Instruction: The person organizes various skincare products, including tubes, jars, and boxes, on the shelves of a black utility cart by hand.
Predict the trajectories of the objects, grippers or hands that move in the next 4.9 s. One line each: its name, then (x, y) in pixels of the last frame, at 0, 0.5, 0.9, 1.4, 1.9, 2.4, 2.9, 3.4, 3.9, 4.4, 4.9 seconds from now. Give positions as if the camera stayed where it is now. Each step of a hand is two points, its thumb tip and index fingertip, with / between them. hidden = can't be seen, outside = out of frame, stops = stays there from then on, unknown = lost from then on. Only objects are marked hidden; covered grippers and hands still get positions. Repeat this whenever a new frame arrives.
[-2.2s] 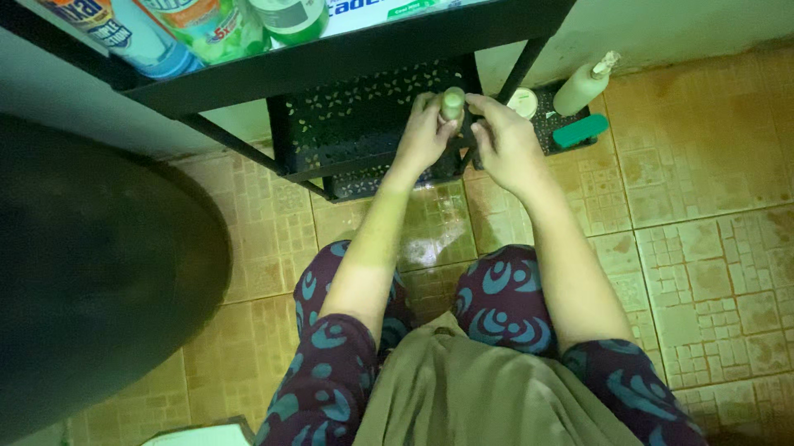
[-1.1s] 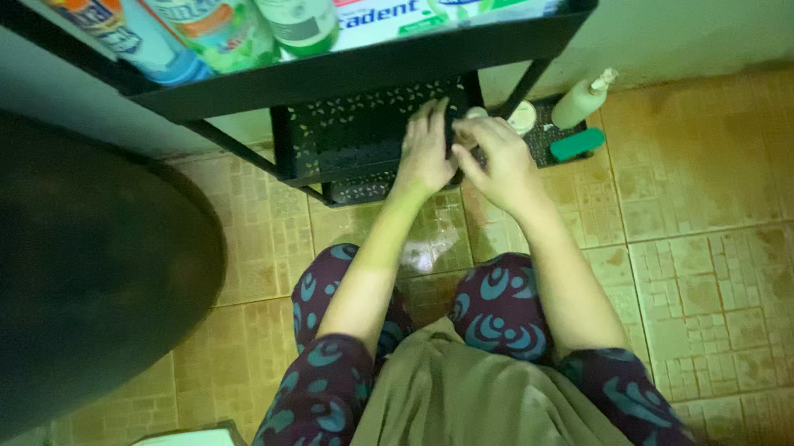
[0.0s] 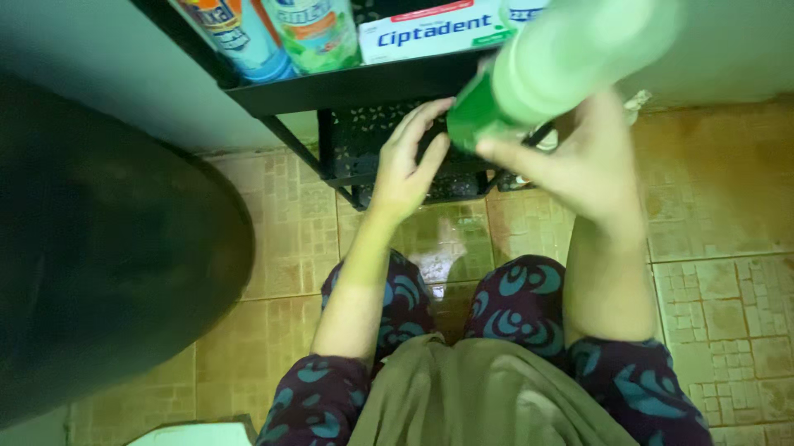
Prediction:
green foam bottle with clear cap: (546, 72) (462, 126) (455, 131) (468, 144) (463, 135) stops
small red-capped bottle: hidden hidden hidden hidden hidden (514, 188) (514, 188) (513, 187) (526, 199) (500, 200) (478, 170)
small white bottle with orange cap: hidden hidden hidden hidden hidden (500, 194) (502, 199) (505, 205) (507, 212) (440, 191) (437, 158)
left hand: (447, 141)/(445, 104) (483, 157)/(458, 111) (472, 149)/(452, 121) (478, 167)/(461, 128) (478, 169)/(453, 149) (500, 215)/(505, 193) (499, 205)/(502, 189) (499, 202)/(502, 196) (499, 218)/(504, 206) (437, 203)/(443, 179) (438, 162)/(441, 141)
right hand: (488, 152)/(520, 72) (464, 169)/(475, 111) (501, 152)/(494, 122) (495, 155)/(493, 130) (519, 165)/(521, 142) (519, 185)/(517, 175) (506, 180)/(512, 170) (509, 195)/(505, 182) (528, 202)/(526, 191) (511, 214)/(499, 189) (483, 182)/(478, 154)

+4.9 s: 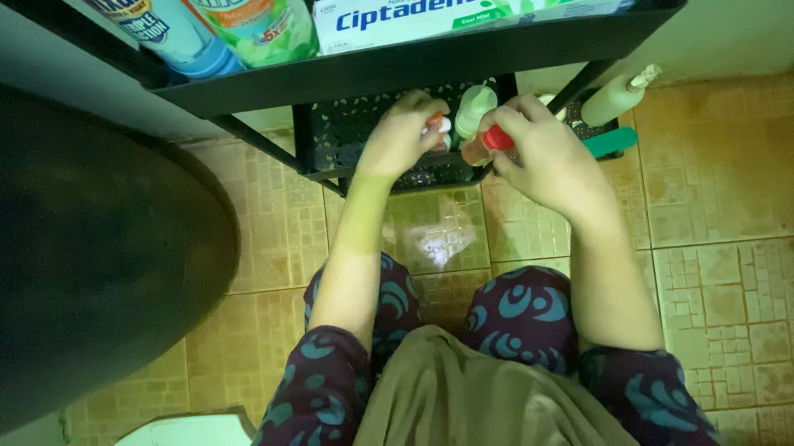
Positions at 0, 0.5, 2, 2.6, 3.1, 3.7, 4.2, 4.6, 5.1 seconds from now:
small red-capped bottle: (488, 144) (466, 141) (410, 138) (405, 128) stops
pale pump bottle: (615, 98) (615, 98) (615, 98) (615, 98) (592, 92) (582, 96) (577, 127) (561, 174) (472, 198)
left hand: (440, 132)/(443, 108) (442, 131)/(450, 101) (423, 157)/(413, 112) (510, 198)/(505, 178) (548, 189)/(547, 133) (553, 185)/(558, 127) (531, 198)/(549, 141) (551, 213)/(544, 143) (479, 239)/(452, 163)
right hand: (493, 157)/(487, 125) (472, 153)/(465, 122) (429, 139)/(425, 114) (536, 184)/(529, 158) (583, 115)/(604, 89) (603, 66)/(621, 55) (591, 112)/(593, 104) (580, 144)/(574, 136) (509, 224)/(482, 161)

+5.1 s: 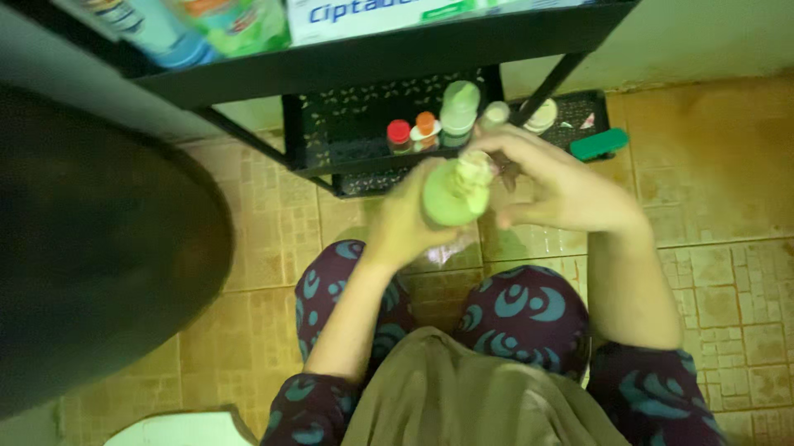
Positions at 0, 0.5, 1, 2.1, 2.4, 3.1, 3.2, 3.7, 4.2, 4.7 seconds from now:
pale pump bottle: (457, 191) (332, 120) (323, 104) (307, 114) stops
left hand: (467, 234)/(441, 159) (355, 151)/(300, 91) (339, 133)/(287, 88) (333, 138)/(271, 105) (334, 141)/(269, 108) (388, 164)/(320, 123) (431, 164)/(383, 120) (468, 182)/(463, 124) (453, 147)/(443, 108) (450, 138)/(443, 96)
right hand: (492, 217)/(466, 155) (342, 155)/(335, 87) (330, 112)/(330, 73) (311, 130)/(308, 85) (309, 133)/(314, 83) (431, 200)/(424, 138) (452, 200)/(445, 145) (520, 157)/(537, 142) (513, 127)/(532, 99) (506, 122)/(527, 91)

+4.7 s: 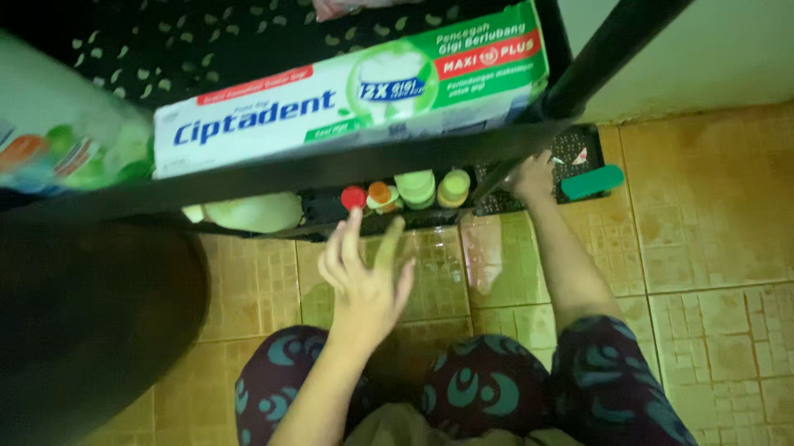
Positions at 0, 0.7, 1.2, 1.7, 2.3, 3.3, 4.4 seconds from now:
green foam bottle with clear cap: (416, 190) (416, 190) (416, 190) (416, 190) (416, 190) (436, 224) (429, 222)
round cream jar: hidden (356, 337) (294, 221) (324, 214) (332, 220) (313, 232) (313, 232)
left hand: (412, 261)/(400, 224) (295, 290)/(264, 252) (335, 305)/(274, 260) (333, 283)/(293, 241) (345, 286)/(306, 238) (413, 239)/(397, 209) (387, 239)/(383, 201)
right hand: (502, 183)/(527, 151) (400, 366)/(355, 298) (318, 236)/(301, 184) (335, 231)/(326, 177) (344, 249)/(329, 180) (444, 234)/(435, 184) (441, 241)/(430, 179)

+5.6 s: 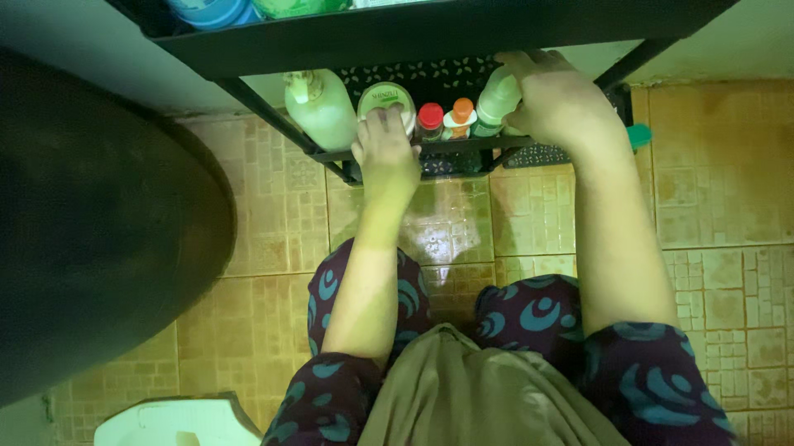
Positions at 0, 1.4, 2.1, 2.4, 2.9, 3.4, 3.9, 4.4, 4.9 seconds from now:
green foam bottle with clear cap: (498, 102) hidden hidden (406, 73) (395, 93) (383, 98) (379, 105) (375, 113) (375, 113)
small white bottle with orange cap: (459, 119) (459, 119) (459, 119) (459, 119) (459, 119) (459, 119) (459, 119) (455, 118) (443, 122)
round cream jar: (386, 110) (407, 126) (443, 89) (463, 69) (478, 75) (469, 89) (474, 97) (485, 94) (485, 94)
left hand: (417, 149)/(398, 105) (404, 81)/(399, 58) (397, 74)/(386, 56) (406, 91)/(392, 64) (397, 107)/(389, 63) (386, 117)/(376, 87) (386, 120)/(379, 80) (429, 115)/(429, 104) (417, 119)/(414, 114)
right hand: (510, 123)/(506, 54) (419, 106)/(437, 77) (398, 75)/(411, 58) (460, 76)/(475, 31) (485, 101)/(495, 35) (470, 122)/(478, 62) (487, 130)/(483, 71) (452, 121)/(449, 101) (441, 128)/(439, 113)

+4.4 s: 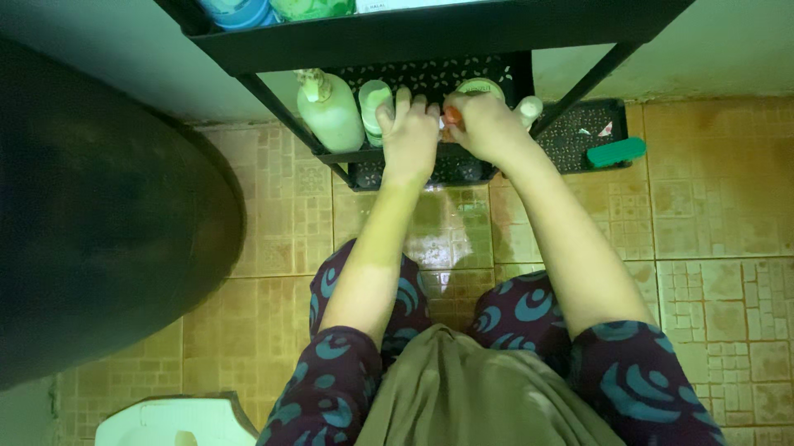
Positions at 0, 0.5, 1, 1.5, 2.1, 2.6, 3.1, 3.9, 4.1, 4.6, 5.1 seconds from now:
small peach bottle with pale cap: (527, 113) (527, 113) (504, 91) hidden hidden (489, 85) (468, 123) (473, 124) (483, 133) stops
round cream jar: (479, 99) (479, 99) (476, 111) (481, 109) (499, 113) (510, 115) (529, 118) stops
left hand: (429, 122)/(430, 112) (418, 126)/(416, 121) (435, 142)/(453, 103) (486, 144)/(494, 89) (500, 131)/(491, 86) (512, 126)/(481, 94) (487, 189)/(456, 146) (484, 194)/(458, 147) (471, 188)/(459, 132) (477, 181)/(459, 120) (481, 205)/(472, 144)
right hand: (450, 127)/(448, 109) (440, 134)/(439, 120) (507, 127)/(498, 106) (520, 117)/(519, 107) (519, 106)/(532, 70) (478, 108)/(493, 86) (481, 121)/(460, 93) (470, 143)/(477, 99) (476, 172)/(503, 111) (486, 190)/(528, 127) (483, 211)/(524, 153)

